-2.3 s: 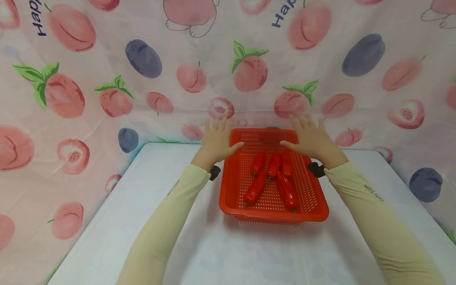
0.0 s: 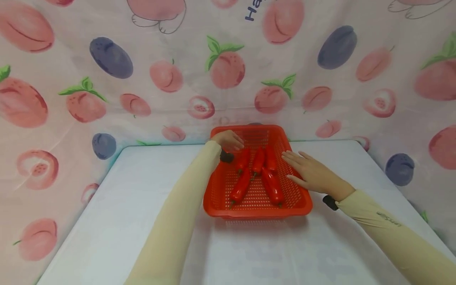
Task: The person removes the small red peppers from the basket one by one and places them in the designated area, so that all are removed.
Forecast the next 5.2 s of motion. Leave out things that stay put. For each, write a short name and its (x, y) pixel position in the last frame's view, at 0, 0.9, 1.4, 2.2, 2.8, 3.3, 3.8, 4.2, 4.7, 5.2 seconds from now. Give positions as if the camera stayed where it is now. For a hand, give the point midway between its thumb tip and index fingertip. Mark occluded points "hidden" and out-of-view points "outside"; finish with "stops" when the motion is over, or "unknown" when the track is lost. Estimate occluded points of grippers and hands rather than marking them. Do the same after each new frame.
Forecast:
small red pepper: (242, 160) (242, 160) (245, 160) (246, 161) (247, 160) (247, 160) (249, 157) (250, 156) (250, 151) (251, 140)
left hand: (244, 146) (244, 154) (245, 158) (244, 160) (247, 156) (247, 157) (247, 156) (249, 153) (249, 147) (249, 136)

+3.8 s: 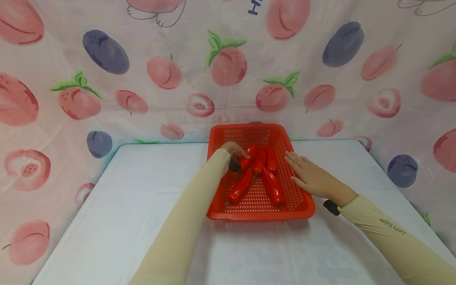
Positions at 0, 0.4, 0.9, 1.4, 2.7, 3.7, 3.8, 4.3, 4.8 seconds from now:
small red pepper: (249, 157) (250, 156) (251, 150) (252, 139) (219, 135) (169, 153) (165, 156) (150, 167) (160, 171)
left hand: (247, 155) (249, 153) (249, 146) (250, 136) (218, 133) (169, 149) (165, 152) (150, 163) (159, 167)

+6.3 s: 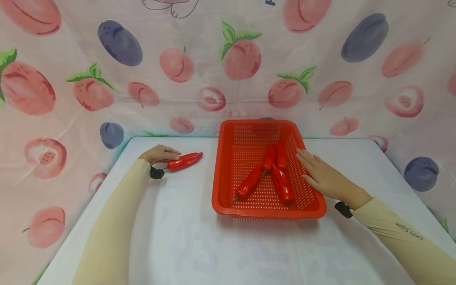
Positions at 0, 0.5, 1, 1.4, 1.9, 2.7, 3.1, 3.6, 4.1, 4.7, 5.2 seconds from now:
left hand: (182, 157) (176, 164) (176, 156) (178, 153) (176, 150) (167, 136) (172, 126) (205, 130) (241, 137) (268, 138) (271, 145)

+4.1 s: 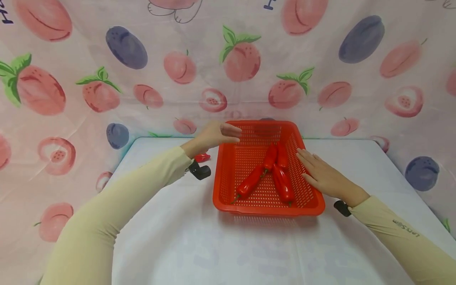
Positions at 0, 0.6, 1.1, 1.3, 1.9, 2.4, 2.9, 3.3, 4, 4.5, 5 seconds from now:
small red pepper: (270, 157) (270, 157) (270, 157) (270, 157) (270, 157) (270, 157) (271, 156) (272, 154) (272, 154) (272, 152) (271, 147)
left hand: (242, 136) (268, 138) (272, 144) (269, 148) (268, 153) (268, 157) (269, 157) (269, 154) (270, 153) (270, 152) (270, 144)

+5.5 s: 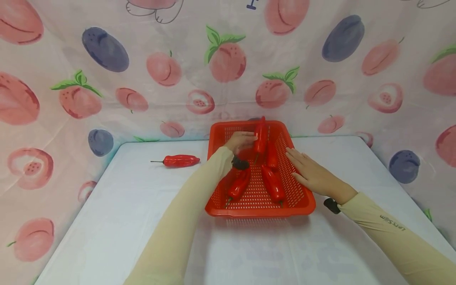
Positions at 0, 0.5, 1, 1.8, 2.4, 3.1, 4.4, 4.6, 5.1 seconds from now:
small red pepper: (261, 136) (261, 131) (261, 133) (238, 145) (209, 152) (174, 159) (175, 168) (176, 169) (178, 172)
left hand: (257, 136) (258, 131) (257, 131) (235, 141) (208, 148) (175, 154) (175, 164) (176, 166) (179, 168)

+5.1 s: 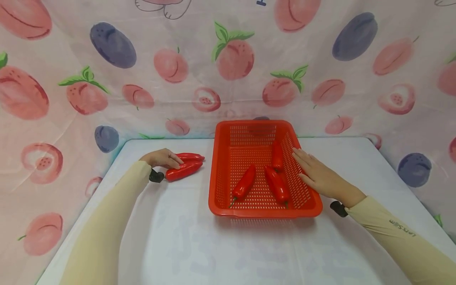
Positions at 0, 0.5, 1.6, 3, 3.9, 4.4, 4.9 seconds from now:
left hand: (184, 166) (185, 164) (174, 166) (163, 148) (189, 134) (222, 132) (249, 131)

